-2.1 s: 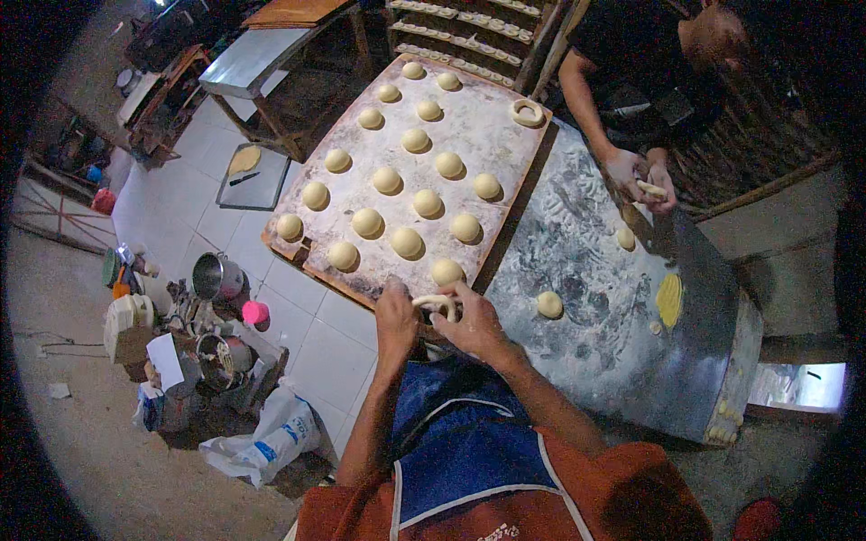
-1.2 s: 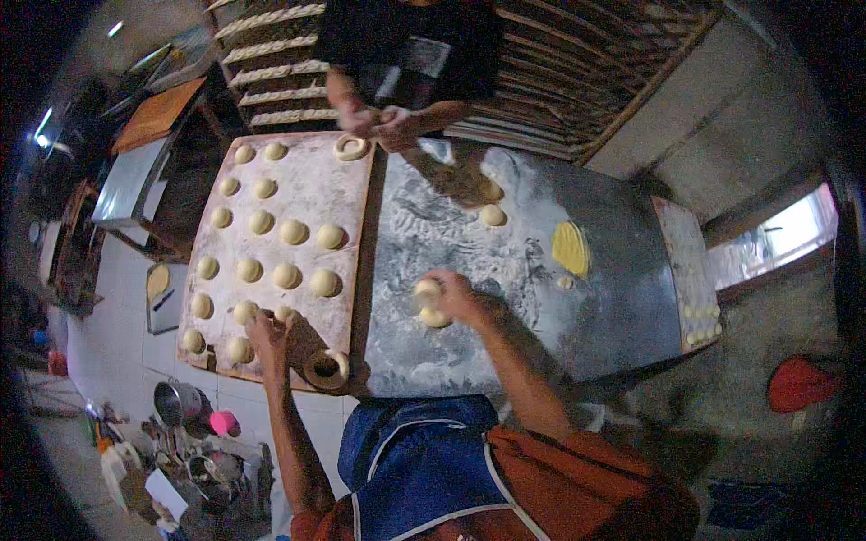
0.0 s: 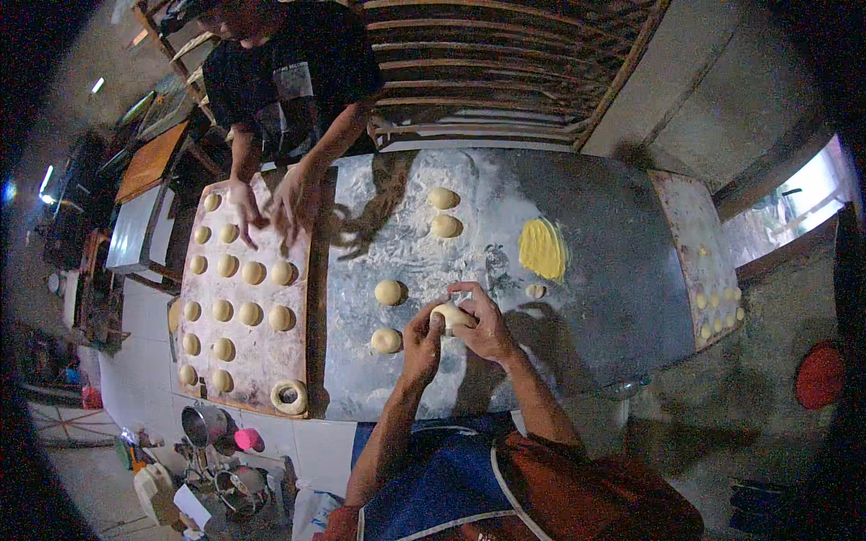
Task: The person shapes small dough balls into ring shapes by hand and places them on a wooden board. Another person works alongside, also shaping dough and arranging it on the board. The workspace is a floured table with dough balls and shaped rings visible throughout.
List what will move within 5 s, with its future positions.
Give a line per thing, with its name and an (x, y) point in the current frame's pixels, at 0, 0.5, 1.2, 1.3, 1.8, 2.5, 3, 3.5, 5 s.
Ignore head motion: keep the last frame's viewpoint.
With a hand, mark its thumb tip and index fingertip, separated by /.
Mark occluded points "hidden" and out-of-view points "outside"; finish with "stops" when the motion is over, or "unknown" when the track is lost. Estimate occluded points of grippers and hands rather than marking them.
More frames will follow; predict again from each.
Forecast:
dough piece: (451, 316) (440, 329) (392, 343) (380, 354) (347, 361) (273, 362) (280, 351) stops
dough piece: (222, 381) (222, 381) (222, 381) (222, 381) (222, 381) (222, 381) (222, 381) (222, 381) (431, 301)
left hand: (444, 315)/(444, 303) (410, 311)/(411, 307) (385, 332)/(383, 343) (343, 337)/(361, 343) (335, 344)/(339, 350) (252, 353)/(271, 361) (276, 348)/(267, 348) (294, 398)/(283, 400) (427, 301)/(430, 299)
right hand: (446, 329)/(450, 293) (456, 304)/(442, 315) (384, 334)/(394, 350) (374, 336)/(378, 344) (340, 356)/(357, 359) (275, 371)/(288, 359) (310, 390)/(309, 368) (310, 389)/(312, 372) (436, 305)/(439, 289)

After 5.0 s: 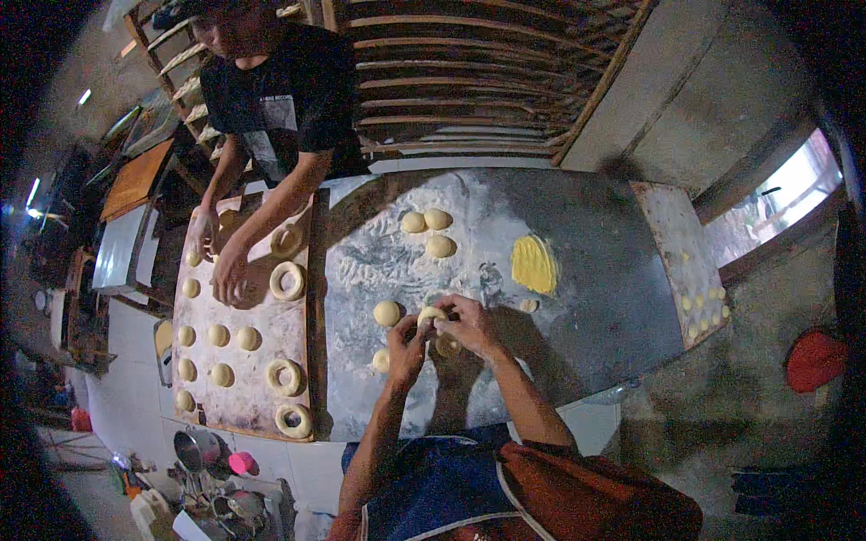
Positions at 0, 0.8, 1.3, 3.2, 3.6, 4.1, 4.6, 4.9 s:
dough piece: (430, 319) (403, 349) (380, 352) (252, 419) stops
dough piece: (222, 375) (222, 375) (222, 375) (222, 375) (221, 380) (430, 332) (442, 407) (427, 401)
left hand: (427, 320)/(429, 317) (366, 344)/(372, 336) (377, 340)/(373, 351) (249, 412)/(248, 415) (247, 410)/(243, 410) (231, 437)/(231, 435) (358, 413)/(357, 410) (414, 410)/(414, 404)
right hand: (434, 323)/(436, 308) (414, 319)/(405, 336) (388, 350)/(385, 336) (266, 398)/(254, 367) (233, 387)/(224, 370) (426, 341)/(429, 326) (444, 404)/(450, 389) (435, 409)/(442, 393)

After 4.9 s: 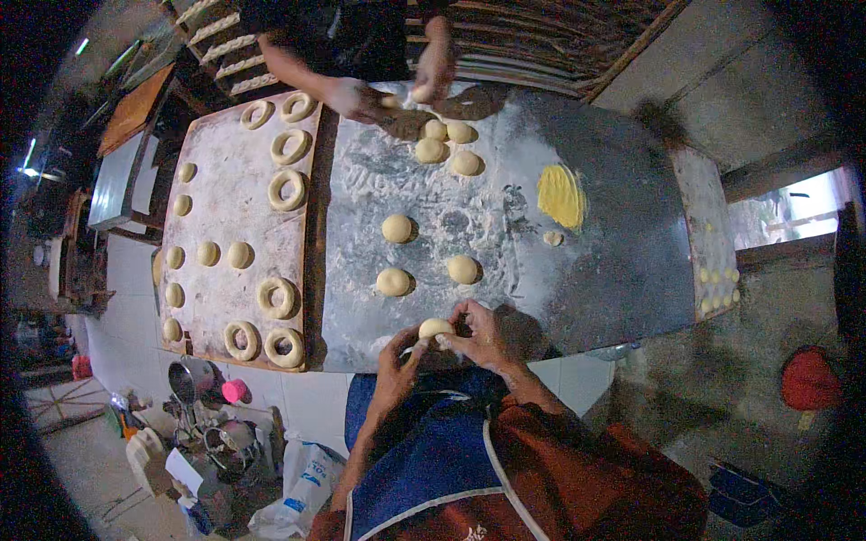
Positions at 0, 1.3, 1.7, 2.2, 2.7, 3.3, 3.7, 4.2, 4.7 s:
dough piece: (436, 331) (405, 316) (377, 326) (341, 333) (292, 339) (227, 299) (235, 290) stops
dough piece: (240, 254) (240, 254) (240, 254) (240, 254) (240, 254) (240, 254) (240, 254) (258, 256) (451, 316)
dough ball: (207, 253) (207, 253) (207, 253) (207, 253) (207, 253) (207, 253) (207, 253) (217, 257) (400, 319)
left hand: (419, 341)/(419, 333) (388, 297)/(394, 301) (357, 297)/(368, 311) (315, 305)/(329, 320) (277, 313)/(290, 320) (213, 296)/(225, 305) (234, 285)/(224, 283) (231, 252)/(218, 254) (398, 319)/(396, 305)
right hand: (442, 341)/(451, 324) (415, 306)/(414, 309) (373, 305)/(382, 319) (331, 322)/(350, 337) (286, 329)/(309, 337) (236, 308)/(241, 288) (253, 260)/(243, 233) (266, 266)/(267, 244) (460, 310)/(467, 294)

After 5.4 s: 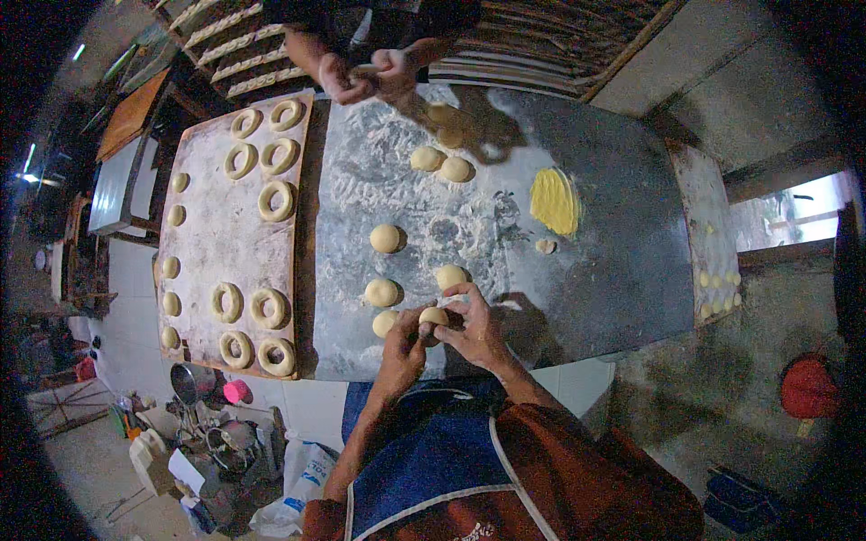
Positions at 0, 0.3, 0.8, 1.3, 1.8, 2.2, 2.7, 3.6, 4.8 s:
dough piece: (433, 321) (443, 338) (426, 324) (394, 323) (335, 335) (287, 352) (235, 370) (201, 348) (201, 348)
dough ball: (171, 338) (171, 338) (171, 338) (171, 338) (171, 338) (171, 338) (171, 338) (170, 337) (378, 297)
dough ball: (171, 304) (171, 304) (171, 304) (171, 304) (171, 304) (171, 304) (171, 304) (176, 301) (433, 246)
left hand: (433, 324)/(434, 307) (434, 336)/(427, 312) (407, 313)/(405, 297) (374, 304)/(387, 306) (298, 317)/(323, 328) (261, 334)/(274, 340) (218, 358)/(231, 357) (187, 336)/(179, 340) (386, 300)/(374, 276)
right hand: (436, 331)/(450, 291) (456, 337)/(439, 310) (427, 315)/(429, 305) (399, 308)/(401, 319) (338, 321)/(342, 326) (276, 345)/(295, 340) (224, 363)/(238, 362) (181, 302)/(180, 284) (437, 251)/(450, 235)

